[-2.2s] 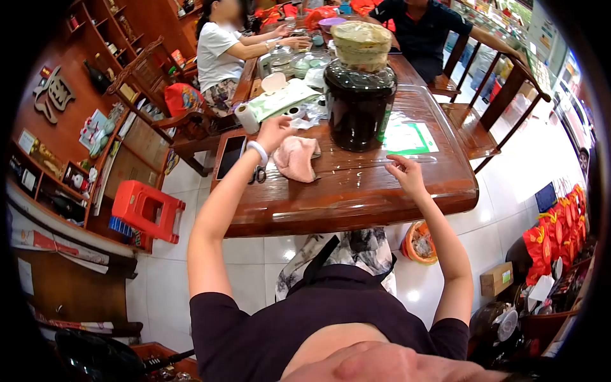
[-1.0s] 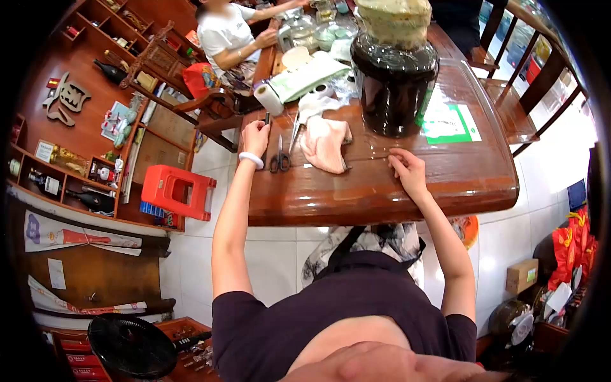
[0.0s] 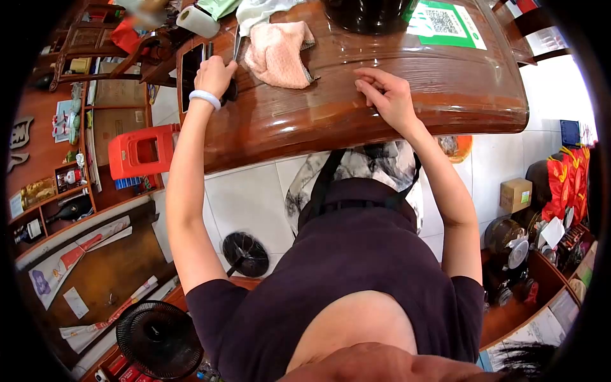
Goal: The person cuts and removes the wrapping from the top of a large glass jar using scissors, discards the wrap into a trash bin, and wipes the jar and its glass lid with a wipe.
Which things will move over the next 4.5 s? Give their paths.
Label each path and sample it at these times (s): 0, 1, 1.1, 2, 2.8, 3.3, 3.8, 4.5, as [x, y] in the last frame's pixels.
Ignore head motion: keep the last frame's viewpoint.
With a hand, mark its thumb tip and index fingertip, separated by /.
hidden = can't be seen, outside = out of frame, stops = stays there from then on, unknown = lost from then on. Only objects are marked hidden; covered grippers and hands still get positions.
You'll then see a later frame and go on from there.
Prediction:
black-handled scissors: [230, 88] [230, 88] [230, 88] [243, 92] outside hidden hidden hidden
left hand: [235, 64]/[223, 69] [208, 70]/[210, 74] [209, 72]/[211, 78] [228, 66]/[225, 74] unknown
right hand: [361, 84]/[358, 74] [362, 91]/[360, 82] [362, 91]/[362, 81] [337, 86]/[334, 76] [452, 2]/outside unknown

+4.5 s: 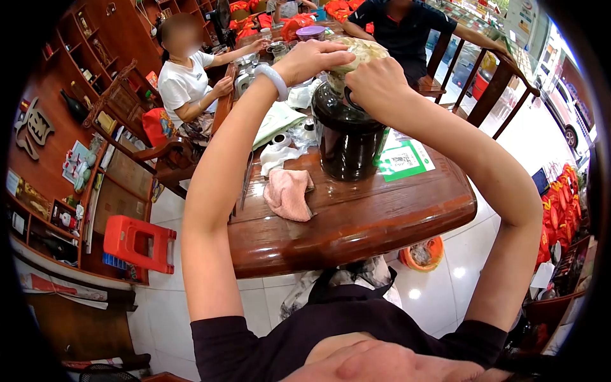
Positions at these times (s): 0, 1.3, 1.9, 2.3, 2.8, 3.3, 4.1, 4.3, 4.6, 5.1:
black-handled scissors: [349, 95] [383, 144] [380, 132] [375, 134] [389, 136] [413, 119] [404, 99] [411, 97] stops
left hand: [349, 56]/[348, 53] [340, 73]/[344, 48] [343, 98]/[334, 97] [346, 99]/[342, 99] [373, 87]/[375, 81] [365, 93]/[370, 87] [360, 98]/[364, 89] [360, 95]/[369, 86] stops
right hand: [348, 97]/[365, 88] [372, 160]/[394, 156] [370, 133]/[375, 151] [364, 137]/[375, 152] [375, 135]/[387, 148] [401, 130]/[422, 128] [414, 114]/[426, 101] [420, 100]/[427, 89] [423, 85]/[425, 81] [414, 87]/[418, 88]

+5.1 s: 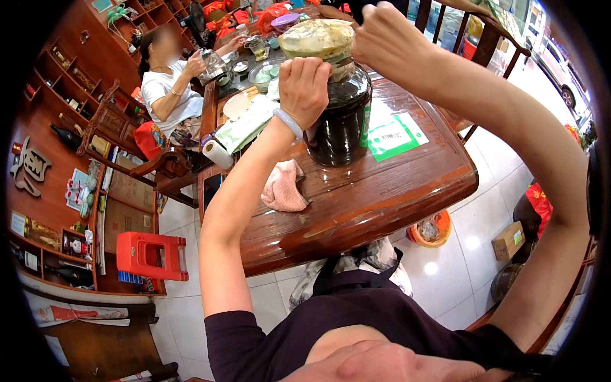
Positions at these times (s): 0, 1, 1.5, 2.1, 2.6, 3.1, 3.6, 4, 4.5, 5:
black-handled scissors: [381, 69] [386, 69] [383, 66] hidden hidden hidden hidden [364, 127] [356, 172] [346, 175]
left hand: [327, 72]/[328, 68] [324, 77]/[329, 71] [325, 74]/[331, 67] [327, 78]/[328, 74] [312, 85]/[315, 77] [310, 82]/[314, 79] [296, 94]/[295, 88] [290, 91]/[292, 85] [313, 83]/[306, 80] [311, 84]/[308, 83]
right hand: [381, 59]/[386, 58] [398, 66]/[402, 56] [391, 52]/[393, 54] [375, 52]/[382, 56] [364, 63]/[370, 60] [356, 64]/[363, 61] [351, 75]/[346, 74] [378, 145]/[388, 119] [361, 178]/[368, 168] [353, 182]/[357, 170]

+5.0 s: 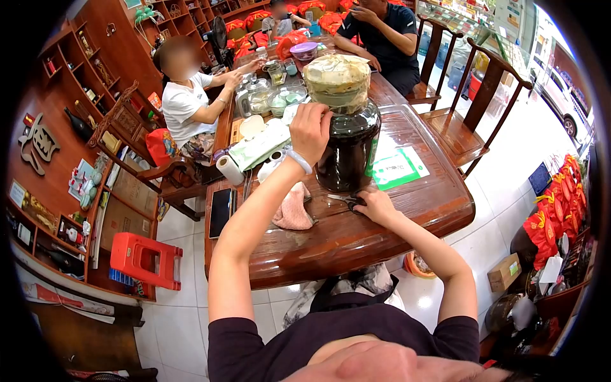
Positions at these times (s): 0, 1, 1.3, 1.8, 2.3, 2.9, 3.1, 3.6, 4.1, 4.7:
left hand: [328, 113]/[326, 112] [322, 114]/[315, 107] [315, 109]/[308, 107] [316, 112]/[310, 109] [326, 115]/[328, 108] [333, 122]/[327, 118] [323, 110]/[316, 112] [318, 107]/[312, 103] [308, 102]/[307, 103] [308, 99]/[307, 100]
right hand: [356, 207]/[361, 197] [339, 115]/[338, 113] [343, 115]/[341, 113] [335, 115]/[337, 114] [341, 117]/[341, 115] [344, 122]/[344, 116] [354, 112]/[353, 115] [391, 94]/[393, 86] [373, 75]/[376, 76] [376, 69]/[377, 71]

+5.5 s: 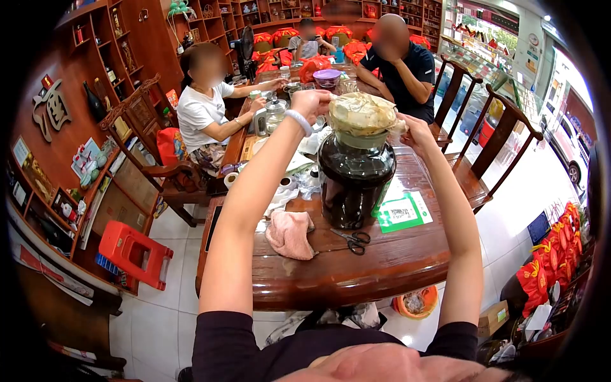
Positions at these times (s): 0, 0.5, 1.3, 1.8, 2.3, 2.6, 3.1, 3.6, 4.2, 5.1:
yellowish plastic wrap: [363, 115] [362, 114] [382, 110] [385, 108] [356, 98] [259, 84] [348, 156] [373, 171] [403, 249] [431, 300]
left hand: [328, 94]/[330, 92] [350, 78]/[352, 78] [372, 123]/[356, 89] [377, 132]/[358, 93] [370, 126]/[352, 84] [331, 102]/[328, 88] [318, 147]/[320, 139] [348, 158]/[347, 147] [403, 236]/[406, 233] [420, 278]/[428, 272]
right hand: [399, 114]/[393, 118] [365, 86]/[358, 84] [432, 98]/[422, 100] [412, 105]/[412, 98] [344, 54]/[334, 47] [295, 85]/[283, 77] [364, 193]/[358, 175] [415, 202]/[415, 188] [408, 260]/[417, 226] [439, 308]/[445, 307]

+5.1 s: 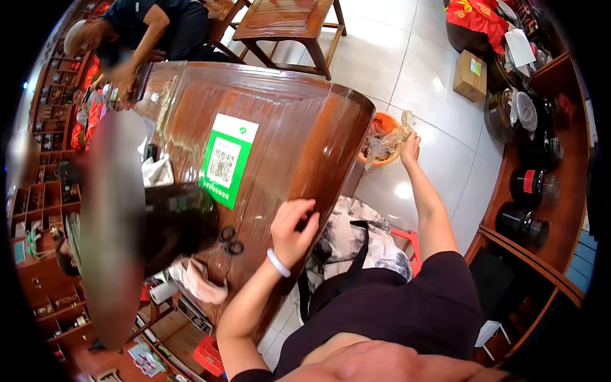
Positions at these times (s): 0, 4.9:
yellowish plastic wrap: [390, 141] [367, 143]
left hand: [315, 213]/[313, 202] [306, 230]/[304, 221]
right hand: [406, 141]/[411, 133] [362, 151]/[366, 155]

